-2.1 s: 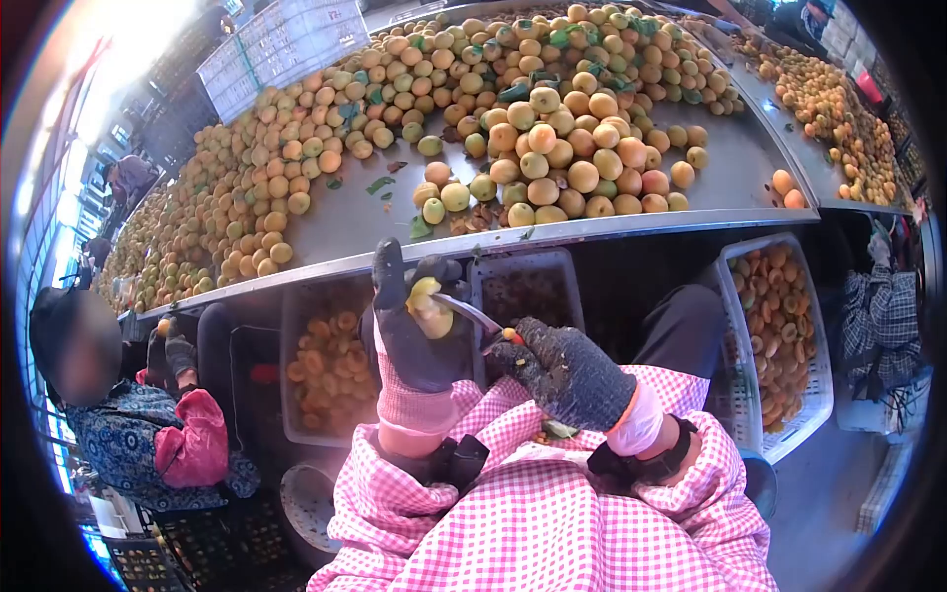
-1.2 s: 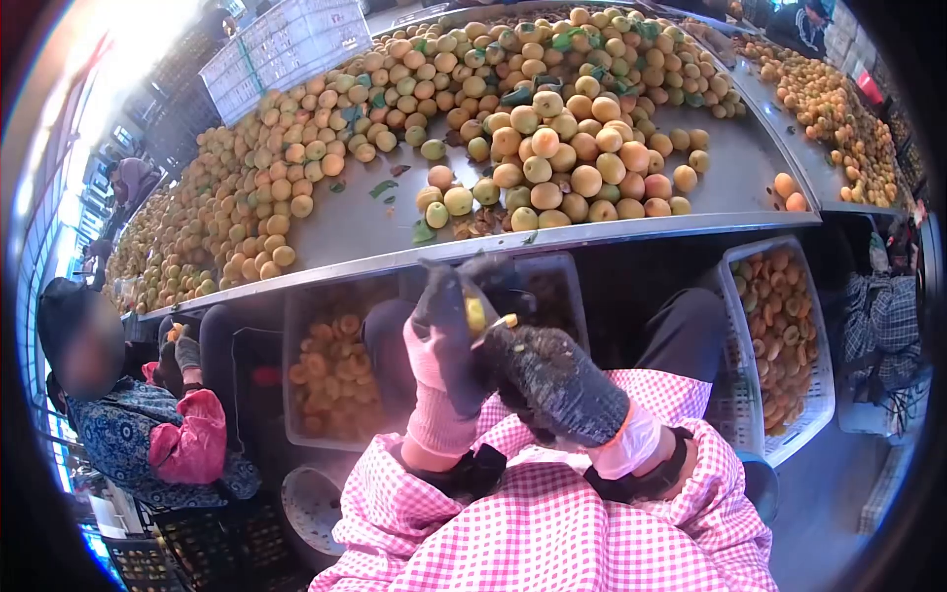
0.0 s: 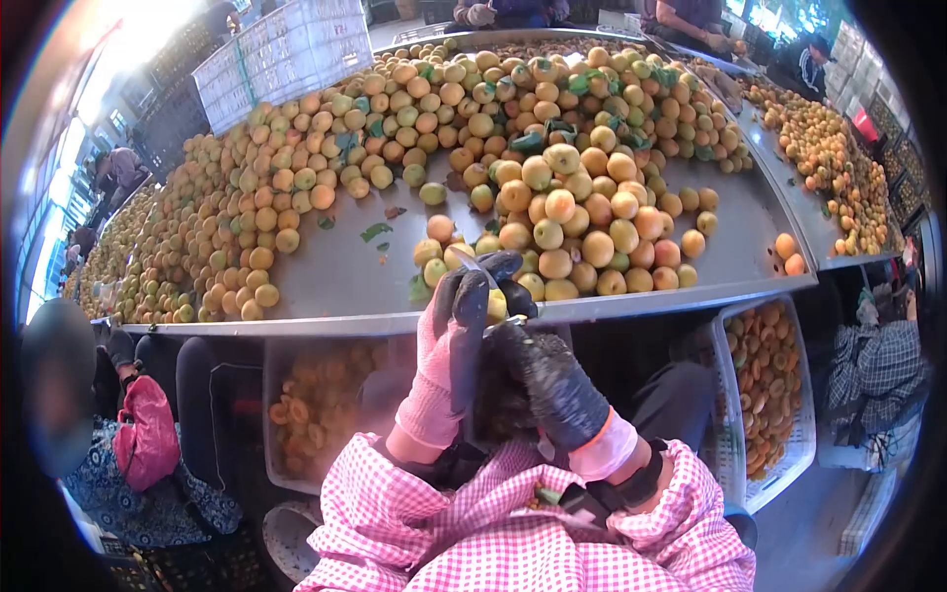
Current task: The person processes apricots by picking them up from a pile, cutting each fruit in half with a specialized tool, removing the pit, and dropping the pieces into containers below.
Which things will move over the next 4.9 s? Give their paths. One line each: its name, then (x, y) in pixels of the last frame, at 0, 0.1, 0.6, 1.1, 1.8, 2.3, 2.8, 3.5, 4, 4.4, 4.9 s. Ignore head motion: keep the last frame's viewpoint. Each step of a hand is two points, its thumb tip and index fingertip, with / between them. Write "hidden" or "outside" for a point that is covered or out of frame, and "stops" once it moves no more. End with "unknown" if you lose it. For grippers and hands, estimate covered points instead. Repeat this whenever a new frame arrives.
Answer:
red-handled pitting knife: (500, 308) (503, 275) (482, 223) (470, 231) (496, 229) (473, 248) (519, 208) (544, 225) (540, 236) (532, 240) (523, 242)
yellow-green apricot: (493, 305) (495, 265) (469, 205) (463, 224) (481, 226) (460, 241) (454, 231) (440, 230) (453, 260) (440, 242) (440, 247)
left hand: (477, 285)/(501, 262) (476, 238)/(511, 232) (470, 197)/(469, 185) (453, 211)/(457, 206) (482, 246)/(484, 202) (471, 252)/(463, 231) (467, 237)/(470, 226) (460, 229)/(443, 195) (461, 219)/(479, 246) (441, 207)/(473, 230) (456, 241)/(452, 215)
right hand: (500, 350)/(489, 357) (514, 292)/(509, 325) (504, 228)/(481, 239) (467, 243)/(460, 260) (501, 229)/(490, 252) (477, 269)/(465, 252) (500, 220)/(504, 208) (513, 225)/(522, 218) (502, 250)/(501, 237) (494, 244)/(496, 237) (480, 251)/(477, 244)

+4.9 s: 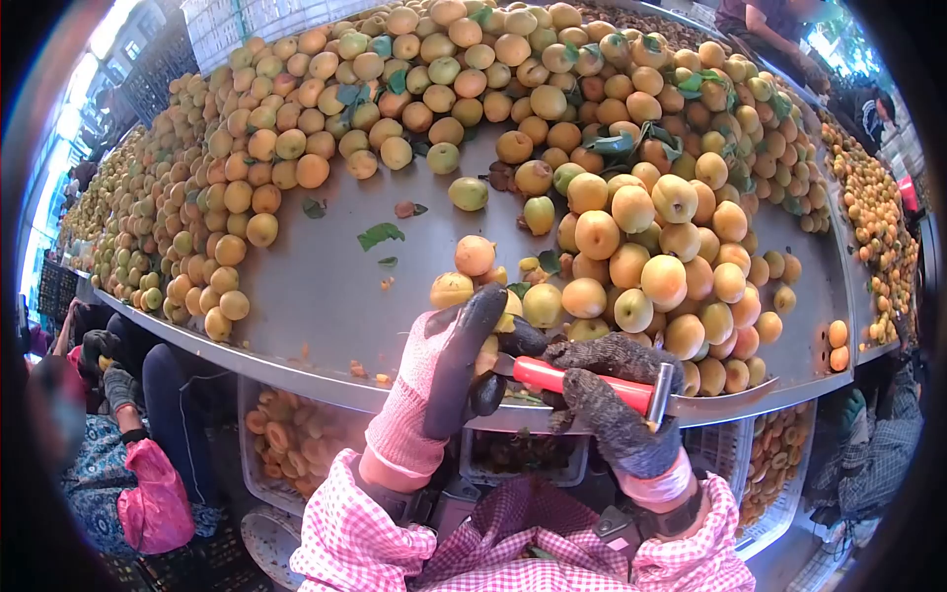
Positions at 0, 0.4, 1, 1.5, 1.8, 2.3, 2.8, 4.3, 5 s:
red-handled pitting knife: (633, 395) (638, 345) (584, 398) (513, 456) (550, 439) (557, 413) (700, 394) outside outside
yellow-green apricot: (487, 349) (478, 333) (486, 328) (481, 319) (494, 334) (467, 322) hidden hidden hidden
small green apricot: (462, 324) (462, 324) (462, 324) (462, 324) (462, 324) (462, 324) (462, 324) outside outside
left hand: (515, 343)/(514, 291) (504, 344)/(491, 256) (517, 312)/(482, 258) (487, 297)/(474, 283) (504, 301)/(495, 297) (459, 266)/(486, 283) (289, 402)/(295, 384) outside outside
right hand: (560, 392)/(555, 368) (580, 334)/(561, 331) (538, 387)/(528, 351) (491, 434)/(487, 396) (513, 430)/(507, 384) (543, 409)/(559, 359) (648, 401)/(673, 381) outside outside

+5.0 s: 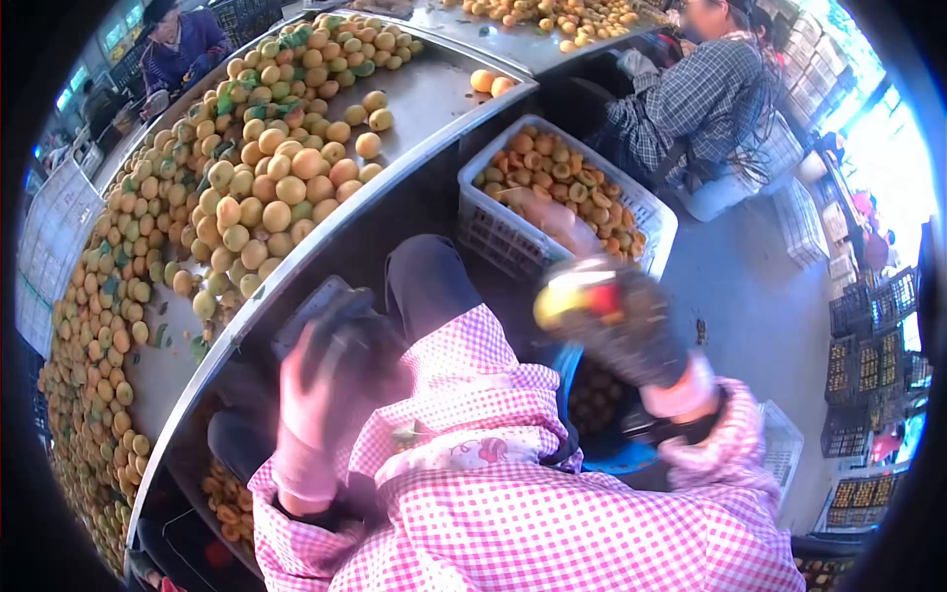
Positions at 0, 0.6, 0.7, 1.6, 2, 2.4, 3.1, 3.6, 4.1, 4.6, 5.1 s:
red-handled pitting knife: (589, 289) (451, 237) (303, 202) (202, 252) (185, 282) (170, 305) (173, 298) (187, 283) (192, 261) (210, 256) (209, 268)
pinkish-orange apricot: (169, 287) (169, 287) (169, 287) (171, 291) (178, 291) (171, 320) (163, 309) (157, 285) (172, 261) (189, 256) (185, 268)
left hand: (349, 345)/(350, 305) (124, 350)/(137, 344) (130, 336)/(137, 333) (189, 291)/(146, 262) (165, 282)/(168, 269) (147, 309)/(158, 303) (143, 302)/(152, 298) (131, 279)/(145, 266) (165, 260)/(164, 253) (180, 258)/(179, 250) (176, 265)/(181, 248)
right hand: (556, 340)/(565, 293) (443, 246)/(439, 235) (295, 216)/(301, 207) (200, 270)/(202, 267) (182, 306)/(186, 290) (168, 324)/(170, 308) (170, 316)/(178, 307) (184, 302)/(190, 291) (190, 280)/(197, 274) (209, 275)/(219, 264) (209, 280)/(220, 270)

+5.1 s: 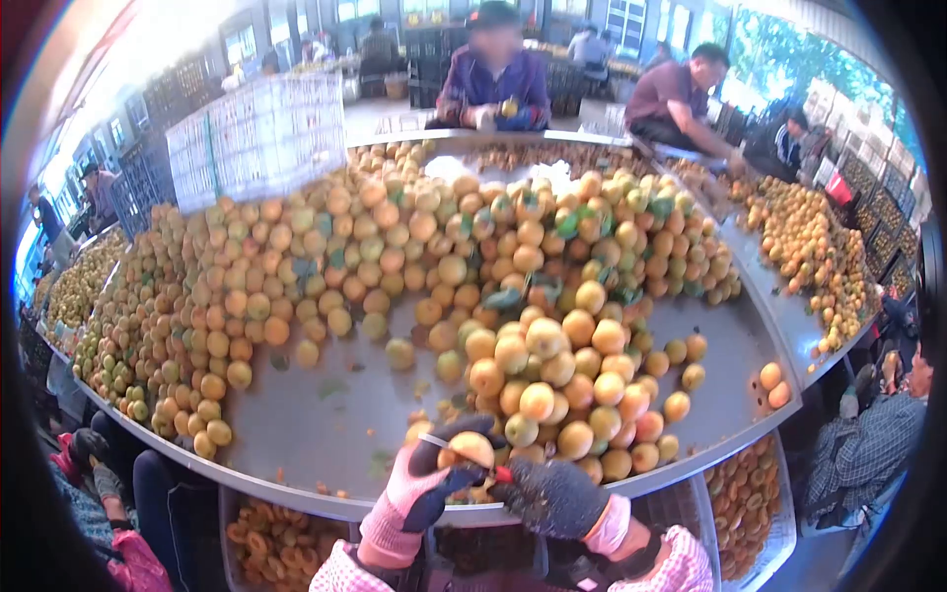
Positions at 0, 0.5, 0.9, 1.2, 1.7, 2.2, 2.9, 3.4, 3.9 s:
red-handled pitting knife: (497, 472) (539, 482) (529, 451) (499, 439) (506, 422) (617, 432) (615, 472) (534, 499) (566, 443)
pinkish-orange apricot: (469, 453) (452, 450) (499, 468) (480, 485) (466, 461) (446, 460) (455, 464) (462, 449) (422, 450)
left hand: (476, 468)/(478, 426) (454, 471)/(461, 438) (502, 511)/(509, 467) (479, 467)/(496, 451) (494, 476)/(467, 410) (476, 476)/(448, 419) (484, 485)/(470, 429) (485, 467)/(465, 418) (404, 423)/(420, 427)
right hand: (495, 495)/(509, 483) (504, 508)/(522, 475) (501, 475)/(513, 443) (483, 463)/(487, 439) (476, 447)/(477, 441) (579, 436)/(577, 422) (570, 464)/(562, 451) (493, 481)/(496, 465) (529, 435)/(523, 432)

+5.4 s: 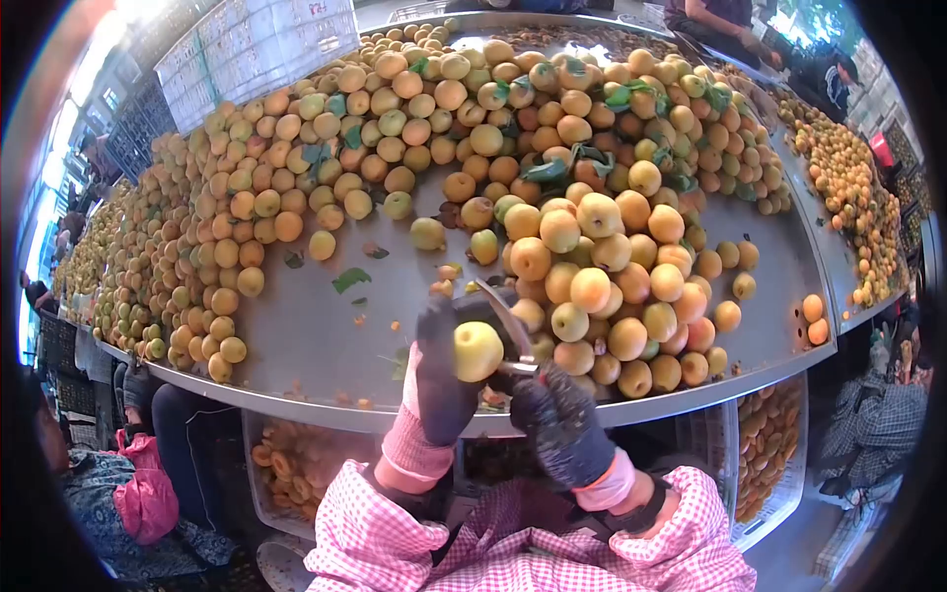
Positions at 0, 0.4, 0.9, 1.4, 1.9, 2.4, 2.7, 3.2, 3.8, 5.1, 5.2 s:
red-handled pitting knife: (527, 370) (495, 386) (438, 391) (461, 399) (467, 389) (516, 397) (531, 368) (530, 382) (510, 374) (486, 366) (533, 356)
pale yellow apricot: (475, 351) (431, 379) (396, 381) (392, 371) (411, 360) (455, 370) (491, 335) (466, 346) (457, 352) (443, 340) (394, 318)
left hand: (495, 343)/(473, 293) (403, 333)/(424, 319) (340, 338)/(398, 339) (301, 319)/(407, 334) (375, 319)/(421, 316) (442, 375)/(462, 341) (500, 363)/(493, 322) (478, 368)/(478, 320) (466, 366)/(467, 336) (446, 342)/(448, 309) (424, 334)/(414, 287)
right hand: (511, 403)/(510, 394) (467, 412)/(479, 396) (421, 408)/(436, 389) (445, 430)/(460, 410) (449, 408)/(474, 394) (503, 418)/(502, 400) (513, 394)/(513, 380) (512, 405)/(527, 397) (494, 397)/(515, 385) (481, 395)/(476, 378) (507, 387)/(510, 371)

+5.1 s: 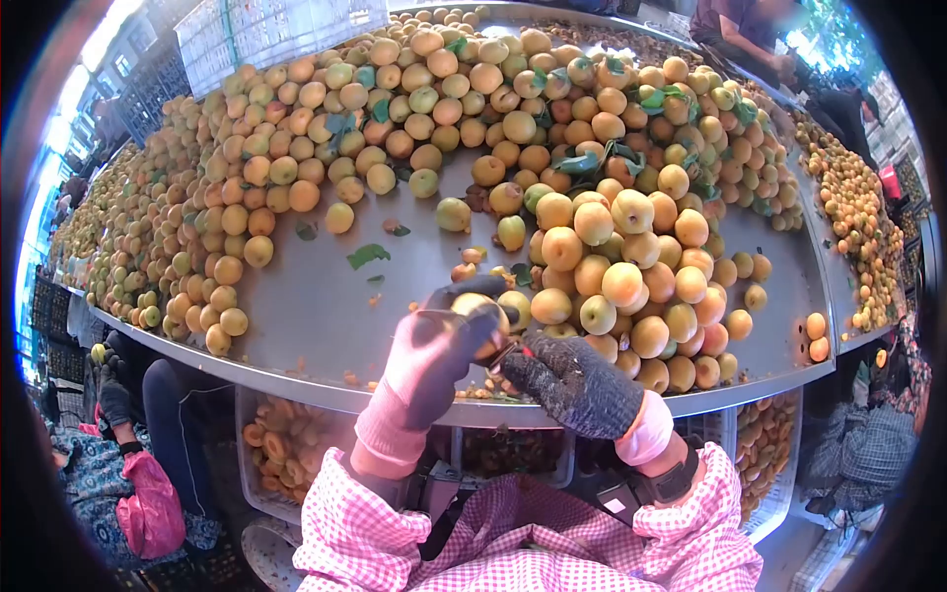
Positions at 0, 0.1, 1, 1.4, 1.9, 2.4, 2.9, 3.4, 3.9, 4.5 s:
red-handled pitting knife: (518, 349) (568, 341) (571, 304) (616, 286) (622, 387) (613, 379) (597, 356) (602, 343) (502, 384) (521, 350)
pale yellow apricot: (478, 318) (427, 292) (459, 346) (426, 332) (469, 345) (469, 348) (464, 337) (460, 347) (449, 311) (462, 316)
left hand: (484, 319)/(484, 287) (460, 310)/(452, 261) (461, 308)/(486, 285) (374, 270)/(447, 272) (478, 310)/(464, 255) (461, 279)/(501, 298) (453, 269)/(495, 296) (476, 327)/(449, 270) (441, 267)/(463, 271) (457, 266)/(467, 270)
right hand: (512, 379)/(505, 362) (540, 372)/(543, 355) (536, 321)/(542, 309) (577, 301)/(576, 278) (557, 393)/(571, 354) (553, 395)/(548, 366) (542, 371)/(541, 342) (538, 357)/(537, 340) (483, 380)/(487, 348) (488, 359)/(482, 325)

